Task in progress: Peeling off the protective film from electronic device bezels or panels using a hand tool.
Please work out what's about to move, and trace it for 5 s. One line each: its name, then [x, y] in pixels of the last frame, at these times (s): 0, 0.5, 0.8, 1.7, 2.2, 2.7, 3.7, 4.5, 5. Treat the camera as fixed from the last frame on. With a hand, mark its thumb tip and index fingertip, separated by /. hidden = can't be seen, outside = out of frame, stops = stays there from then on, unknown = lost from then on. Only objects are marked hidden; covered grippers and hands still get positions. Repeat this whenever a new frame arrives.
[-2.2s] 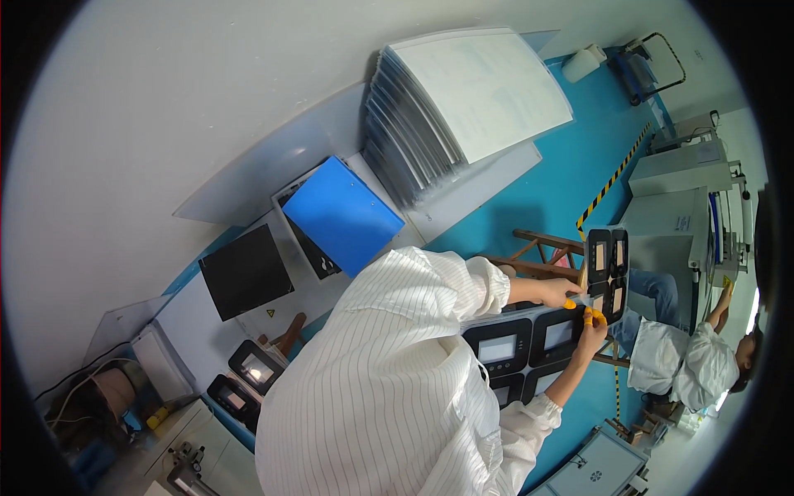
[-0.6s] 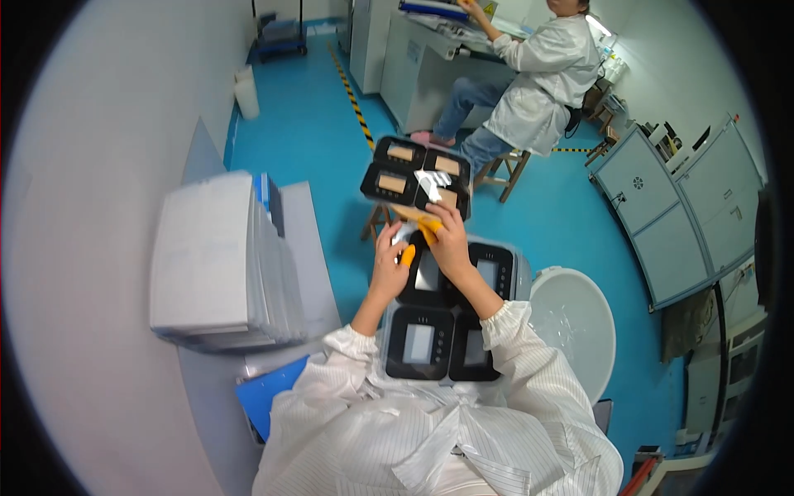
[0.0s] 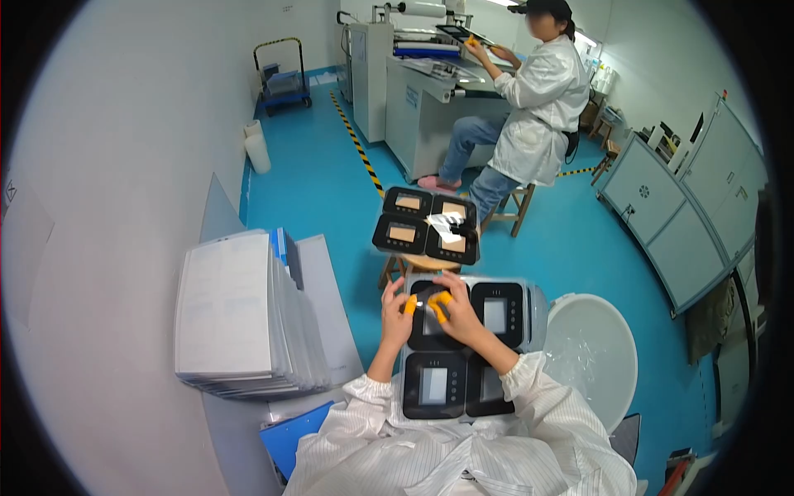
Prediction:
clear sheet with four black bezels: [468, 350] [468, 344] [472, 341] [405, 143] [426, 181] [437, 209] [461, 202] stops
transparent protective film: hidden [467, 346] [469, 347] [628, 377] [565, 367] [565, 373] hidden hidden hidden
left hand: [409, 304]/[411, 299] [405, 286]/[413, 280] [410, 273]/[420, 276] [321, 178]/[325, 171] [356, 216]/[362, 204] [360, 236]/[366, 227] [408, 283]/[410, 267] [430, 286]/[434, 276] [433, 286]/[438, 276]
right hand: [436, 308]/[435, 297] [431, 300]/[429, 290] [433, 306]/[434, 299] [651, 394]/[649, 391] [558, 391]/[557, 389] [612, 371]/[610, 366] [454, 287]/[450, 270] [449, 282]/[450, 258] [452, 271]/[456, 260]

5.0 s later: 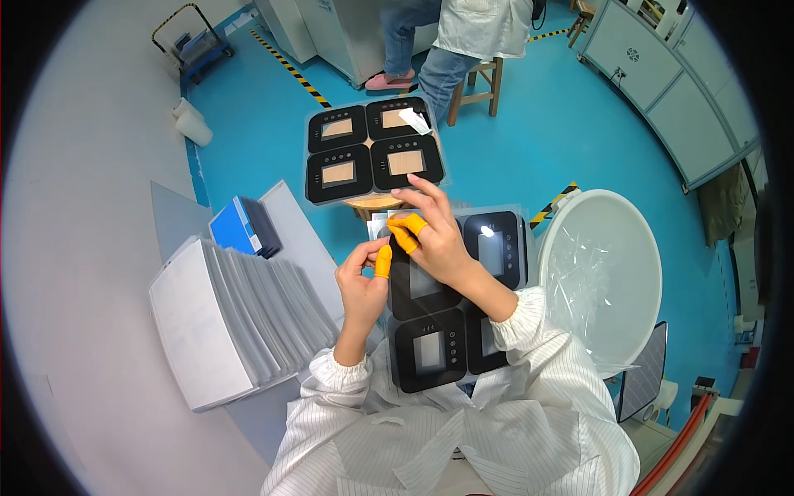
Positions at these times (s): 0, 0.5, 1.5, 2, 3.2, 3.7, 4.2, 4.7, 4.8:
clear sheet with four black bezels: [463, 305] [468, 304] [461, 277] [320, 99] [369, 144] stops
transparent protective film: [463, 305] [465, 305] [456, 274] [624, 247] [592, 283] hidden hidden hidden hidden
left hand: [383, 255]/[385, 241] [383, 254]/[384, 241] [350, 172]/[361, 176] [239, 153]/[244, 139] [308, 199]/[284, 195] [370, 241]/[373, 230] [372, 250]/[374, 232] [379, 233]/[386, 232] [380, 224]/[392, 231]
right hand: [401, 232]/[400, 220] [399, 234]/[400, 220] [442, 265]/[440, 264] [670, 281]/[664, 269] [537, 224]/[535, 207] [408, 237]/[395, 218] [405, 253]/[390, 231] [400, 240]/[399, 231] [410, 247]/[406, 239]

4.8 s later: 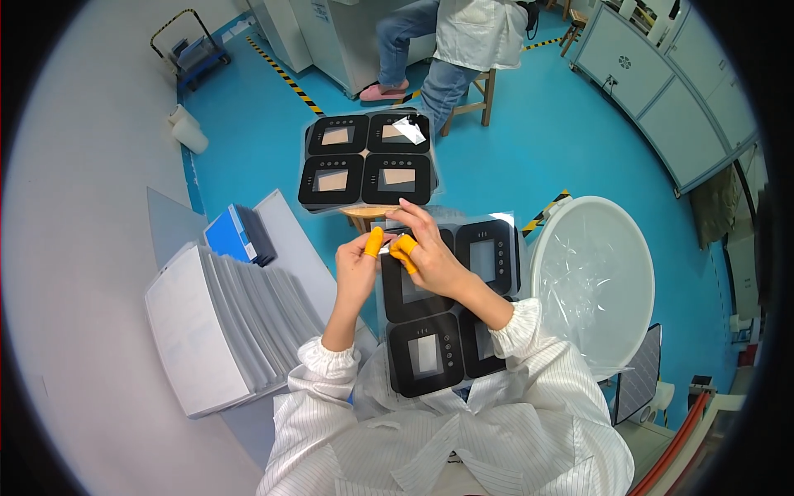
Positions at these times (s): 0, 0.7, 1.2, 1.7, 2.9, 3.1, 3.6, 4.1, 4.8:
clear sheet with four black bezels: [455, 308] [413, 142] [368, 111] [358, 158] stops
transparent protective film: [455, 308] [593, 238] [568, 293] [574, 302] hidden hidden hidden hidden hidden
left hand: [376, 232]/[388, 238] [282, 127]/[292, 118] [292, 169]/[294, 156] [296, 209]/[280, 204] [375, 256]/[377, 240] [377, 256]/[378, 240] [377, 257]/[378, 243] [376, 260]/[377, 247] [375, 260]/[374, 248]
right hand: [405, 254]/[402, 246] [667, 284]/[665, 275] [578, 319]/[582, 308] [650, 305]/[653, 298] [399, 248]/[388, 221] [392, 247]/[383, 217] [392, 243]/[385, 213] [390, 259]/[376, 242] [397, 256]/[385, 239]

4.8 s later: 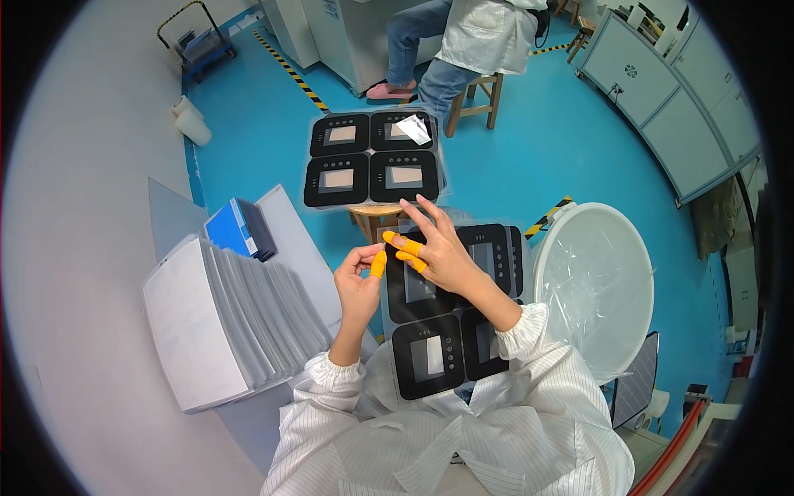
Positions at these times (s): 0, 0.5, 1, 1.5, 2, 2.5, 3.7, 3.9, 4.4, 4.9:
clear sheet with four black bezels: [458, 310] [457, 310] [374, 167] [342, 88] [378, 115] [415, 98] [464, 123] [462, 122] [468, 124] [502, 134]
transparent protective film: [458, 310] [457, 310] [498, 240] [617, 311] [588, 316] [574, 314] hidden hidden hidden hidden
left hand: [382, 260]/[381, 248] [378, 235]/[392, 235] [258, 171]/[271, 164] [257, 150]/[262, 135] [306, 166]/[310, 152] [317, 159]/[323, 142] [334, 169]/[343, 152] [334, 169]/[342, 152] [335, 169]/[346, 151] [361, 161]/[379, 145]
right hand: [404, 256]/[393, 239] [406, 252]/[399, 245] [608, 301]/[603, 291] [639, 319]/[648, 318] [624, 324]/[619, 317] [605, 250]/[601, 230] [607, 306]/[515, 273] [604, 305]/[520, 272] [599, 299]/[528, 256] [594, 282]/[515, 241]

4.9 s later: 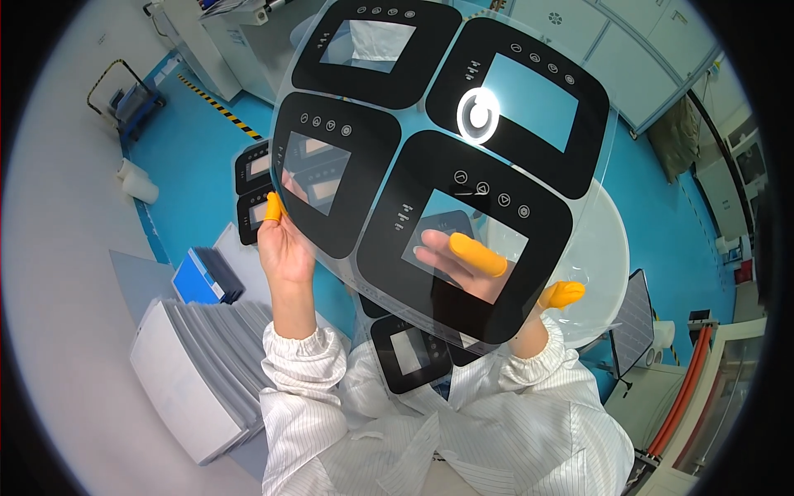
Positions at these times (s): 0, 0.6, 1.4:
clear sheet with four black bezels: [413, 119] [371, 128] [340, 134]
left hand: [269, 193]/[279, 173] [230, 207]/[237, 188] [217, 217]/[222, 200]
right hand: [527, 261]/[431, 235] [517, 254]/[488, 247] [512, 236]/[496, 234]

